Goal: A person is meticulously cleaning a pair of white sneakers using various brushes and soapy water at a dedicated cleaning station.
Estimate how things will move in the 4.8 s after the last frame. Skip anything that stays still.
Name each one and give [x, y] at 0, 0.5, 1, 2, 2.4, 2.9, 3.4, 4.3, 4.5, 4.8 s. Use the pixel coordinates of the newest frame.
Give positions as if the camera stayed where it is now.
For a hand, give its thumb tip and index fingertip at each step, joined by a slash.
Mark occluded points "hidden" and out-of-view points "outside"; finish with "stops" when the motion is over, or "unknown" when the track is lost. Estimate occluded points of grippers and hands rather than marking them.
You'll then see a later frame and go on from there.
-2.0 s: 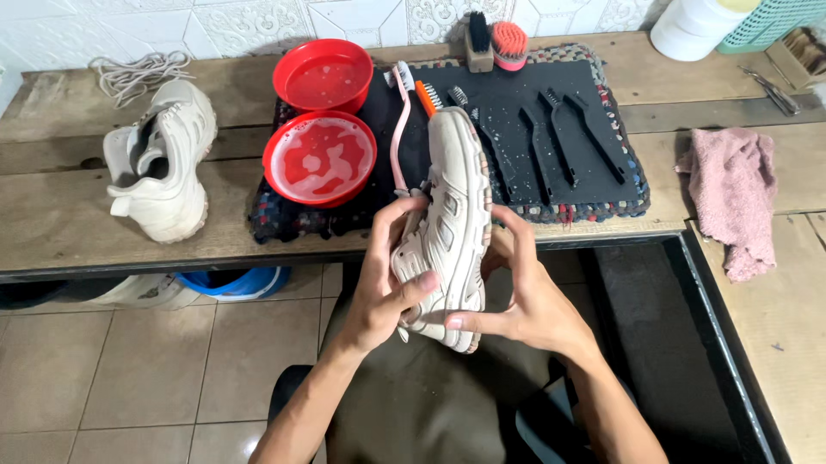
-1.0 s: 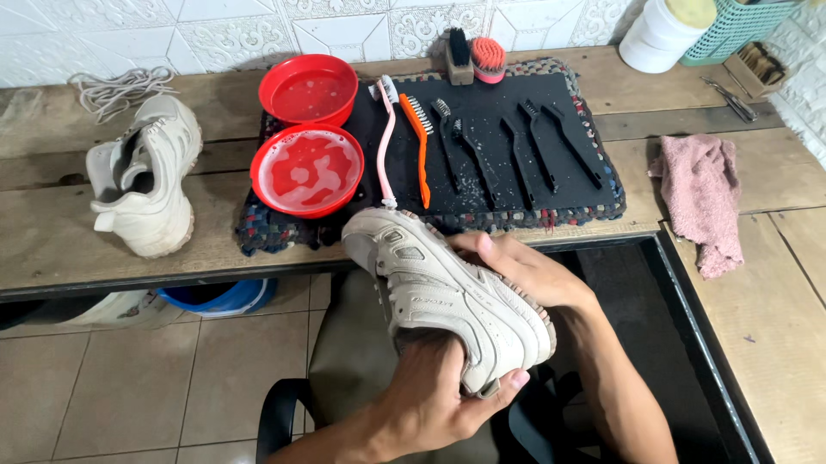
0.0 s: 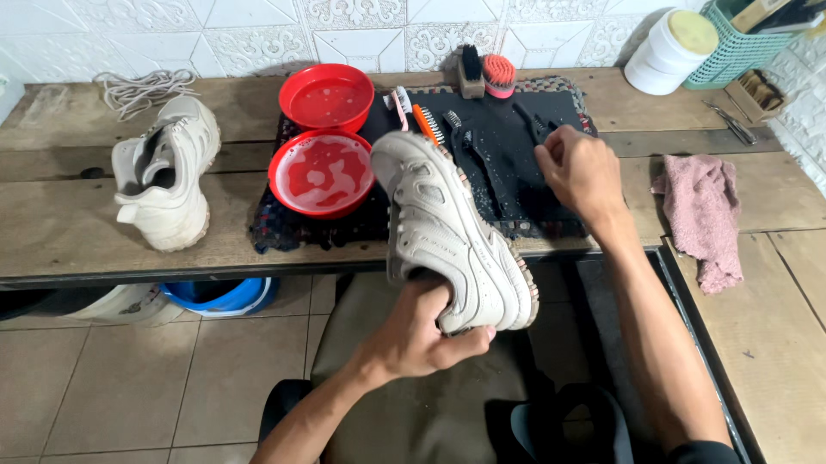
white sneaker: [449, 235] [464, 217] [432, 220] [438, 206] [436, 204] [427, 197] [426, 197] [421, 192] stops
slim black detailing brush: [542, 161] [316, 74] [261, 110] [522, 267] [499, 276] [496, 277] [511, 252] [498, 282] [526, 247] [522, 260]
left hand: [489, 331]/[469, 315] [466, 317]/[445, 299] [444, 299]/[413, 283] [463, 284]/[443, 281] [468, 286]/[441, 290] [461, 280]/[437, 284] [457, 276]/[435, 280] [449, 268]/[430, 275] [449, 268]/[426, 273] [447, 266]/[423, 272]
right hand: [539, 150]/[550, 157] [390, 80]/[398, 83] [361, 126]/[356, 113] [502, 288]/[536, 258] [488, 294]/[525, 280] [488, 289]/[524, 277] [508, 253]/[545, 244] [494, 286]/[532, 276] [521, 247]/[558, 238] [522, 263]/[560, 253]

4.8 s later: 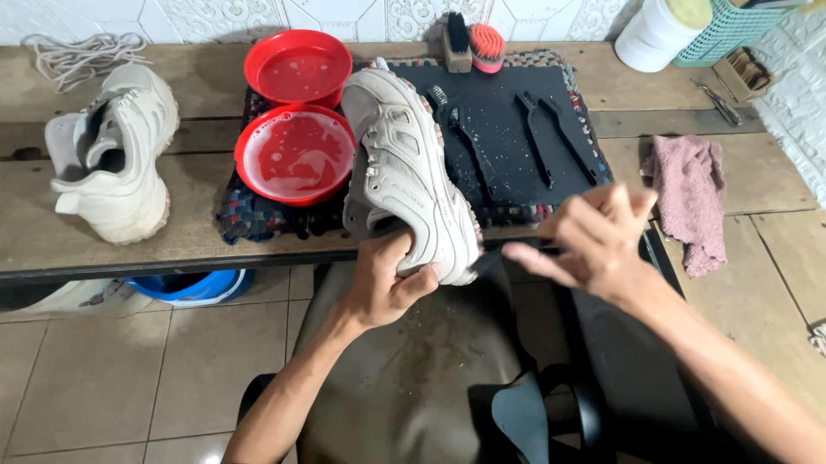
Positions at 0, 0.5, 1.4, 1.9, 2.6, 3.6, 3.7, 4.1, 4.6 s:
white sneaker: [407, 175] [405, 179] [419, 179] [447, 196] [446, 194] [438, 35] [439, 44] [437, 50] [424, 45]
slim black detailing brush: [519, 250] [530, 195] [492, 129] stops
black angled detailing brush: [568, 139] [568, 139] [570, 134] outside [322, 30] [590, 48] [624, 7] [578, 59] [568, 65]
left hand: [438, 258]/[413, 265] [436, 263]/[414, 265] [439, 271]/[409, 275] [452, 306]/[419, 296] [443, 284]/[415, 266] [492, 87]/[470, 98] [490, 89]/[469, 99] [487, 106]/[467, 115] [474, 96]/[454, 106]
right hand: [518, 253]/[557, 241] [535, 190]/[556, 177] [565, 134]/[582, 135] outside [374, 50]/[350, 42] [534, 73]/[568, 100] [569, 21]/[600, 60] [513, 91]/[546, 120] [511, 84]/[539, 120]

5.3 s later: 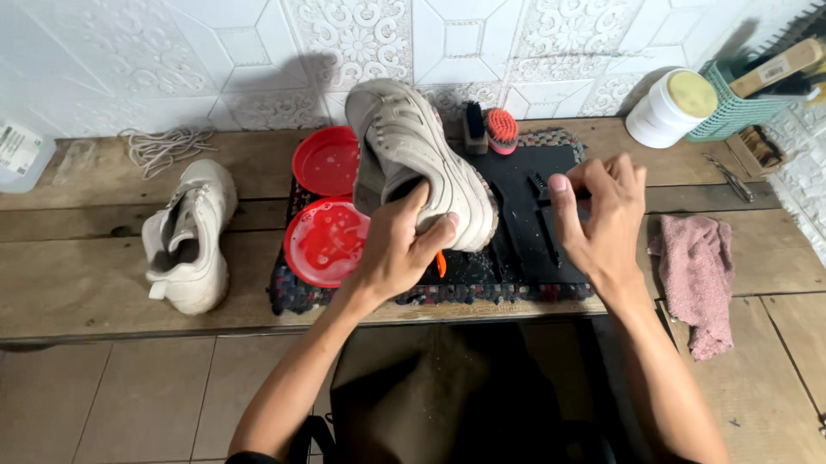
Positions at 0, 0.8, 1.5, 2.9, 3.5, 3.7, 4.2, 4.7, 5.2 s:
white sneaker: [416, 165] [272, 147] [409, 162] [449, 161] [451, 176] [450, 179] [429, 177] [420, 179] [416, 177]
black angled detailing brush: [581, 193] [377, 244] [549, 226] [574, 219] [588, 198] [577, 211] [581, 208] [574, 207] [564, 219]
left hand: [448, 221]/[440, 213] [321, 204]/[313, 202] [455, 227]/[431, 231] [487, 218]/[473, 215] [486, 223]/[474, 222] [481, 224]/[472, 228] [460, 210]/[449, 217] [448, 211]/[440, 220] [444, 206]/[440, 211]
right hand: [561, 177]/[568, 197] [396, 239]/[382, 243] [502, 248]/[512, 237] [526, 242]/[551, 235] [547, 212]/[569, 208] [533, 230]/[557, 226] [538, 221]/[561, 219] [532, 215]/[551, 215] [517, 228]/[539, 230]

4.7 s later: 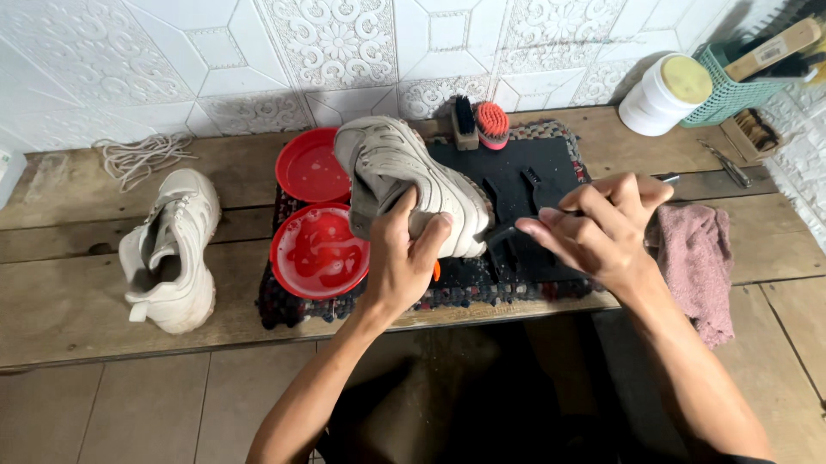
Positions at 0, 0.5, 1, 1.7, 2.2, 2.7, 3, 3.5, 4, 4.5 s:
white sneaker: [410, 187] [405, 186] [425, 192] stops
black angled detailing brush: [573, 211] [563, 225] [563, 238] [575, 227] [558, 239] [541, 246] [524, 257] [526, 258] [526, 257] [523, 265]
left hand: [441, 220]/[433, 229] [437, 215]/[433, 220] [451, 230]/[443, 234] [452, 229]/[446, 236] [459, 231]/[453, 231] [458, 230]/[450, 232] [452, 230]/[442, 234] [451, 235]/[443, 237] [452, 239]/[441, 238] [461, 244]/[448, 246]
right hand: [530, 221]/[549, 220] [514, 236]/[537, 238] [515, 248]/[545, 253] [531, 232]/[556, 231] [509, 254]/[540, 257] [495, 255]/[522, 260] [483, 264]/[504, 267] [482, 271]/[499, 274] [480, 270]/[493, 272] [476, 276]/[493, 282]

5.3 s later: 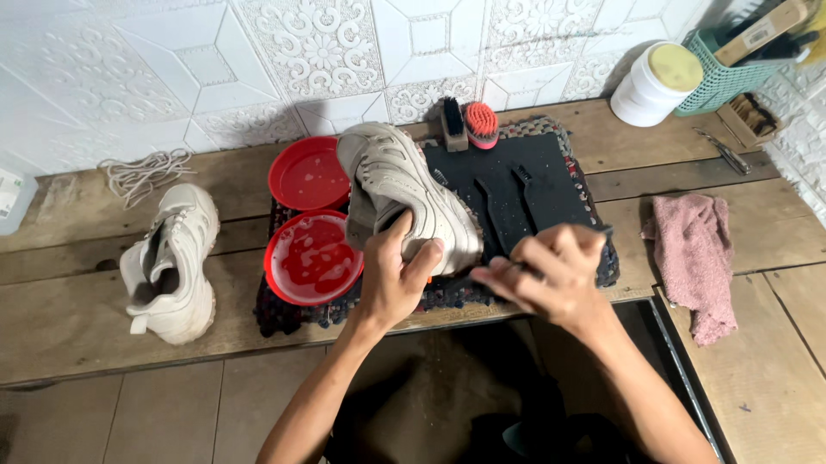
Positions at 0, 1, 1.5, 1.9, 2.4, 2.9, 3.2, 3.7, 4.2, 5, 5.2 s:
white sneaker: [407, 198] [414, 205] [376, 211] [269, 210] [200, 233] [216, 227] [296, 210] [385, 200] [411, 220] [428, 222] [429, 226]
black angled detailing brush: [527, 258] [539, 230] [486, 196] [377, 230] [347, 247] [381, 243] [431, 267] [495, 259] [524, 263] [528, 253] [525, 238]
left hand: [432, 242]/[421, 245] [411, 244]/[406, 224] [377, 255]/[374, 232] [292, 250]/[283, 248] [235, 265]/[229, 276] [248, 263]/[241, 267] [332, 255]/[325, 251] [410, 254]/[393, 243] [433, 271]/[404, 248] [446, 284]/[419, 288] [445, 290]/[412, 297]
right hand: [481, 269]/[500, 270] [509, 231]/[525, 237] [478, 198]/[489, 191] [378, 232]/[374, 235] [363, 248]/[355, 245] [399, 248]/[382, 242] [403, 252]/[447, 275] [483, 243]/[504, 278] [520, 241]/[532, 279] [515, 231]/[535, 266] [514, 212]/[542, 253]

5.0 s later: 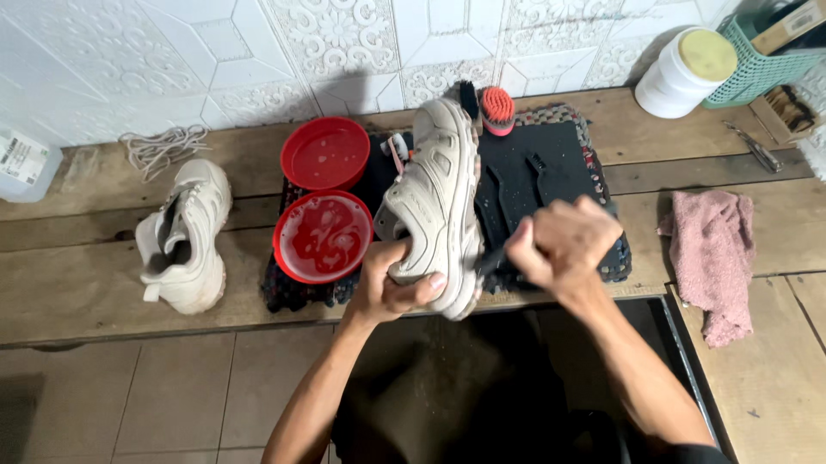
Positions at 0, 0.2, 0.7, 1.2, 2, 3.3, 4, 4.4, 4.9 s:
white sneaker: [436, 209] [437, 213] [428, 205] [426, 194] [421, 199] [432, 190] [450, 185] [462, 182] [482, 196]
black angled detailing brush: [536, 244] [533, 228] [529, 229] [535, 240] [527, 236] [586, 199] stops
pink cloth: [711, 259] [711, 259] [711, 259] [711, 259] [711, 259] [711, 259] [711, 259] [676, 252] [572, 217]
left hand: [450, 271]/[424, 274] [449, 277]/[417, 283] [446, 270]/[425, 258] [439, 239]/[410, 218] [430, 251]/[406, 240] [447, 239]/[427, 245] [458, 236]/[450, 226] [480, 225]/[468, 216] [493, 257]/[478, 243]
right hand: [525, 221]/[544, 258] [523, 202]/[550, 244] [517, 202]/[541, 247] [542, 222]/[546, 256] [525, 213]/[531, 260] [552, 264]/[559, 249] [721, 251]/[770, 220] [685, 242]/[687, 242] [587, 197]/[569, 192]

